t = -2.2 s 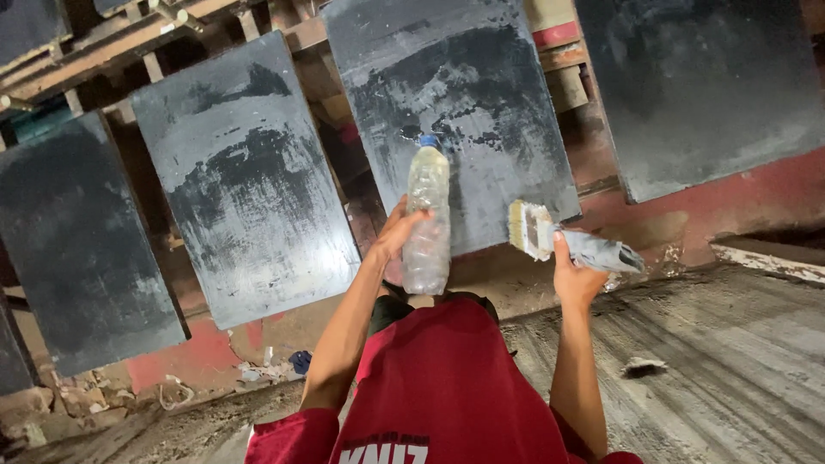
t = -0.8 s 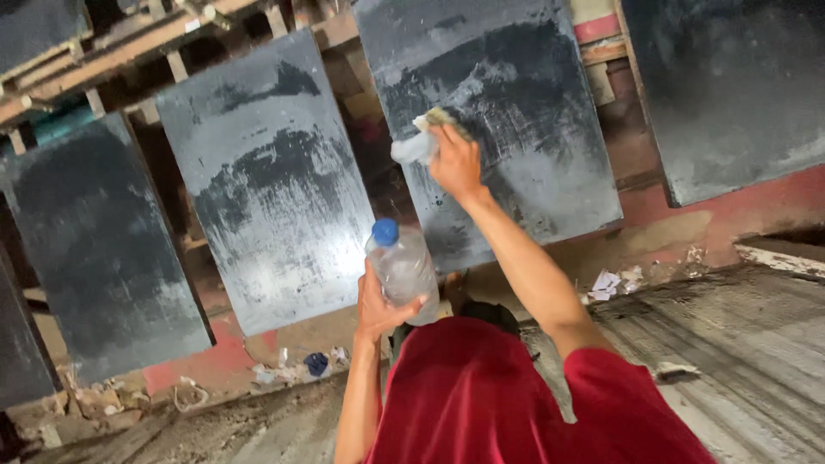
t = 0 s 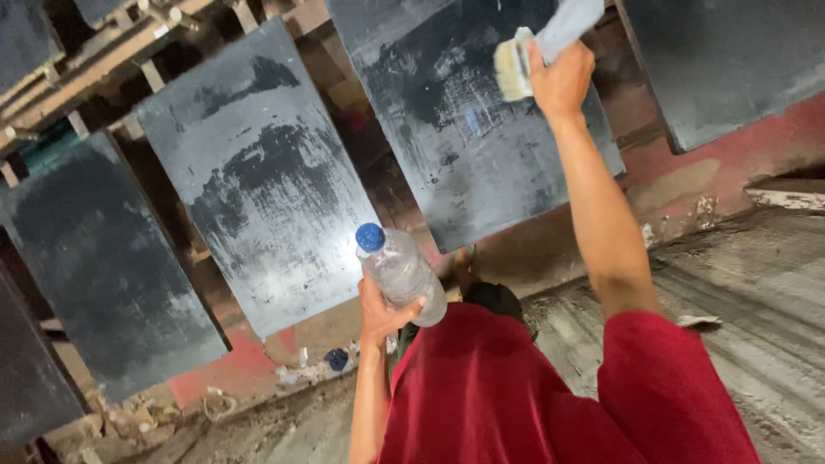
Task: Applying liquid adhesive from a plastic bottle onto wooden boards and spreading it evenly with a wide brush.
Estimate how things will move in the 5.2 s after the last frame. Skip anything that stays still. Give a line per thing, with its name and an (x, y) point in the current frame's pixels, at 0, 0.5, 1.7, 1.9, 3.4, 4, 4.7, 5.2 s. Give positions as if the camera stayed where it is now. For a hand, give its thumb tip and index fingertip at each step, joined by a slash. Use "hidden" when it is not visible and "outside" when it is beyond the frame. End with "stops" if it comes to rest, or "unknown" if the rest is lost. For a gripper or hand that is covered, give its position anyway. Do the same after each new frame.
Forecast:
clear plastic bottle with blue cap: (402, 275) (377, 300) (390, 281) (404, 272) (446, 247) (392, 172) (481, 73) (423, 121)
wide brush with wrapped handle: (543, 48) (582, 99) (640, 145) (472, 207) outside (381, 1) (657, 106) outside
left hand: (422, 295)/(385, 249) (394, 327)/(367, 271) (405, 308)/(382, 253) (425, 298)/(381, 245) (468, 256)/(436, 233) (420, 168)/(362, 147) (490, 61)/(475, 59) (446, 142)/(405, 108)
right hand: (512, 51)/(528, 55) (557, 104)/(580, 107) (609, 154)/(644, 156) (482, 223)/(479, 212) (336, 10)/(349, 11) (387, 12)/(392, 4) (642, 101)/(670, 94) outside

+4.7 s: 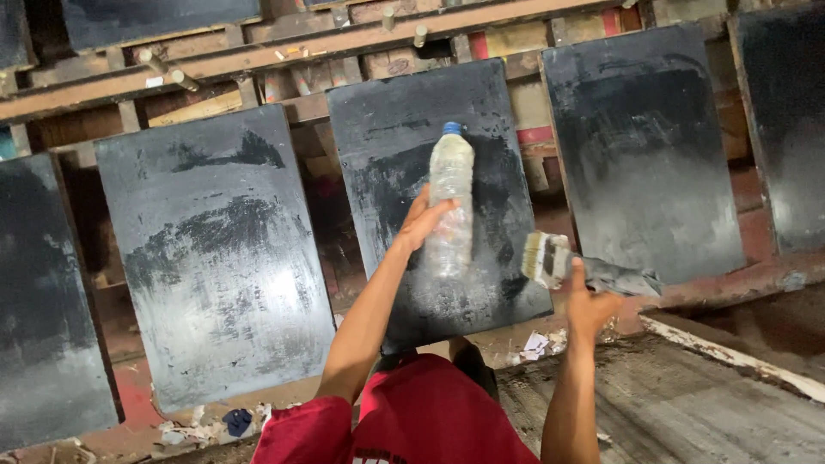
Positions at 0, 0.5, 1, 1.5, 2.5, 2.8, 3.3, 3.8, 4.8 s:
clear plastic bottle with blue cap: (450, 204) (394, 240) (363, 299) (344, 303) (350, 309) (351, 308) (342, 297) (313, 338) (378, 434)
wide brush with wrapped handle: (580, 268) (502, 131) (489, 88) (351, 157) (365, 98) (523, 87) (532, 220) (538, 241) (439, 353)
left hand: (459, 199)/(447, 189) (410, 265)/(380, 223) (382, 324)/(352, 277) (363, 325)/(332, 275) (366, 324)/(338, 285) (363, 330)/(343, 291) (369, 330)/(336, 271) (344, 369)/(303, 317) (404, 458)/(355, 413)
right hand: (570, 261)/(590, 261) (493, 137)/(505, 130) (478, 84)/(495, 86) (370, 161)/(362, 144) (362, 92)/(377, 96) (514, 79)/(532, 92) (519, 223)/(535, 227) (518, 242)/(527, 241) (449, 361)/(444, 355)

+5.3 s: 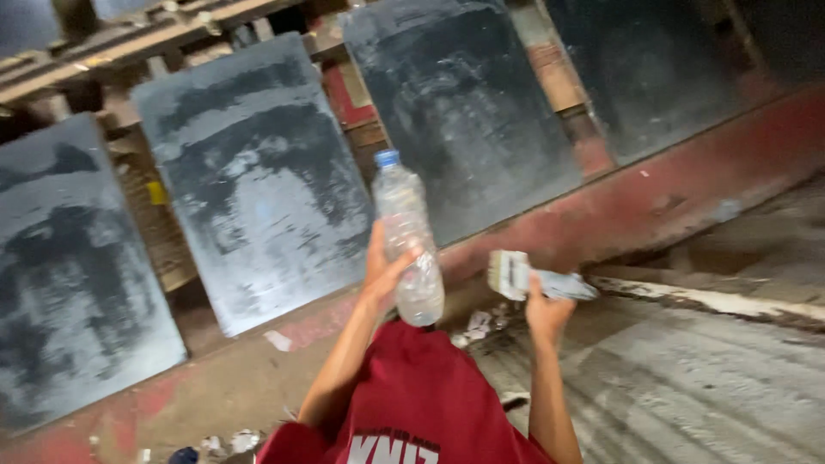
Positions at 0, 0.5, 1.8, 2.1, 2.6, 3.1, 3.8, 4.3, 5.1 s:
clear plastic bottle with blue cap: (409, 240) (486, 190) (491, 253) (434, 289) (360, 323) (352, 303) (367, 293) (369, 310) (380, 326)
wide brush with wrapped handle: (535, 281) (633, 282) (522, 132) (468, 143) (406, 127) (405, 81) (366, 35) outside outside
left hand: (423, 245)/(382, 217) (493, 173)/(480, 176) (518, 264)/(464, 237) (457, 300)/(410, 266) (384, 324)/(345, 307) (378, 301)/(338, 297) (391, 285)/(340, 292) (393, 302)/(341, 312) (407, 316)/(349, 325)
right hand: (527, 280)/(544, 280) (629, 268)/(643, 283) (525, 142)/(527, 125) (467, 145)/(481, 141) (410, 128)/(416, 119) (420, 86)/(419, 68) (380, 43)/(370, 20) outside outside

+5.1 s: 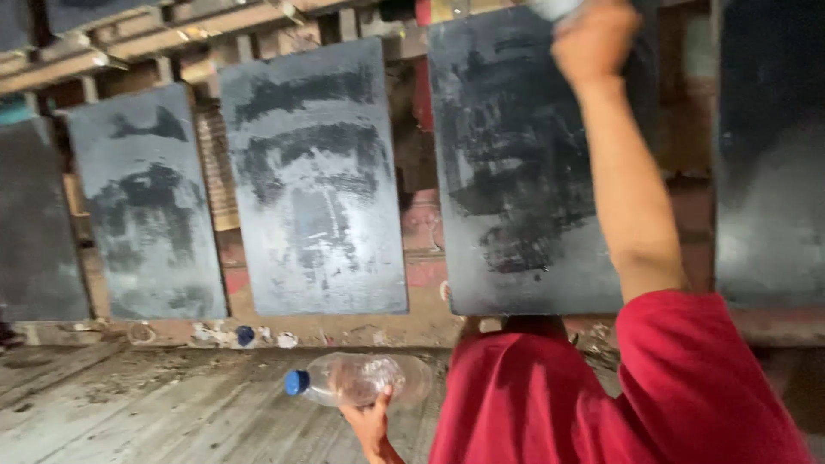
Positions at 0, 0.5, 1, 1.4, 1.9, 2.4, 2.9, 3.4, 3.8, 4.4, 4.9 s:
clear plastic bottle with blue cap: (363, 380) (371, 383) (405, 438) (431, 452) (471, 448) (527, 460) outside (576, 442) (604, 417) (678, 407) outside
wide brush with wrapped handle: (554, 6) (512, 243) (523, 258) (647, 143) (490, 325) (614, 284) (451, 126) (554, 250) (598, 239) (783, 74) outside
left hand: (388, 384)/(340, 364) (401, 392)/(350, 366) (433, 444)/(388, 418) (478, 463)/(433, 432) (511, 443)/(452, 430) (564, 448)/(502, 442) outside (615, 445)/(543, 426) (642, 422)/(569, 400) (716, 421)/(628, 386) outside/(818, 282)
right hand: (569, 22)/(575, 4) (509, 253)/(506, 239) (535, 260)/(517, 260) (627, 151)/(651, 146) (500, 334)/(485, 331) (610, 299)/(606, 283) (444, 131)/(461, 113) (556, 254)/(551, 243) (607, 244)/(597, 249) (772, 74)/(782, 62) outside

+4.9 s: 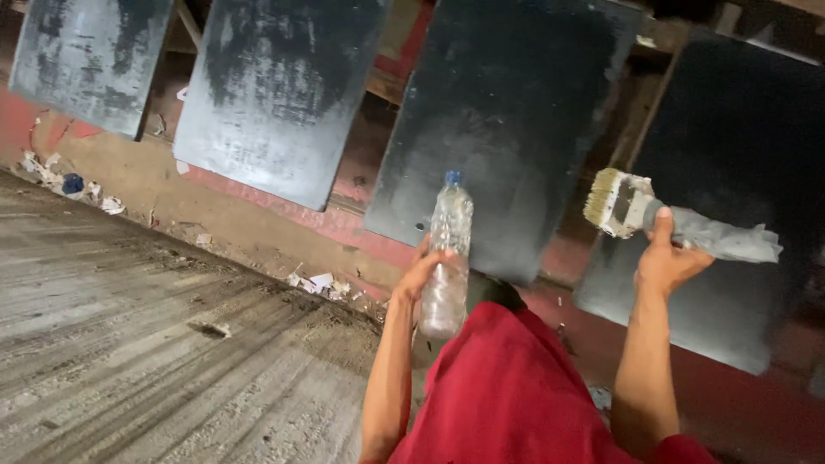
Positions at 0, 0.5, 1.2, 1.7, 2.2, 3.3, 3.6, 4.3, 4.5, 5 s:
clear plastic bottle with blue cap: (446, 255) (482, 226) (460, 287) (442, 339) (418, 338) (396, 332) (397, 348) (391, 351) (386, 330) (391, 339)
wide brush with wrapped handle: (670, 222) (707, 209) (496, 144) (528, 34) (431, 212) (524, 126) (429, 199) outside (584, 9) (536, 130)
left hand: (452, 253)/(432, 231) (489, 227)/(475, 210) (483, 295)/(428, 267) (466, 347)/(416, 323) (444, 343)/(407, 324) (422, 338)/(382, 315) (420, 351)/(377, 332) (411, 351)/(366, 340) (406, 339)/(360, 322) (418, 347)/(371, 326)
right hand: (666, 213)/(693, 236) (701, 200)/(715, 205) (496, 161)/(490, 143) (512, 35)/(540, 22) (445, 221)/(424, 212) (518, 139)/(517, 128) (436, 202)/(419, 198) outside outside/(589, 7) (539, 141)/(538, 119)

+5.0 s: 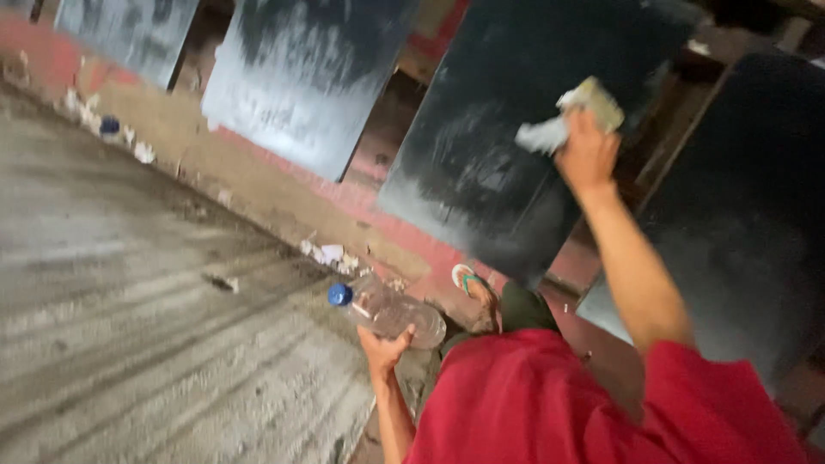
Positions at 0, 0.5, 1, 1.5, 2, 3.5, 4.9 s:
clear plastic bottle with blue cap: (391, 313) (366, 336) (414, 326) (571, 383) (674, 389) (724, 354) (643, 445)
wide brush with wrapped handle: (569, 121) (404, 233) (629, 281) (785, 161) outside outside outside
left hand: (416, 325)/(373, 298) (406, 332)/(358, 320) (440, 335)/(392, 306) (601, 409)/(550, 363) (706, 421)/(655, 343) (755, 374)/(712, 318) (672, 457)/(610, 423)
right hand: (571, 133)/(573, 110) (407, 233)/(402, 236) (618, 292)/(617, 279) (790, 181)/(786, 174) outside outside outside

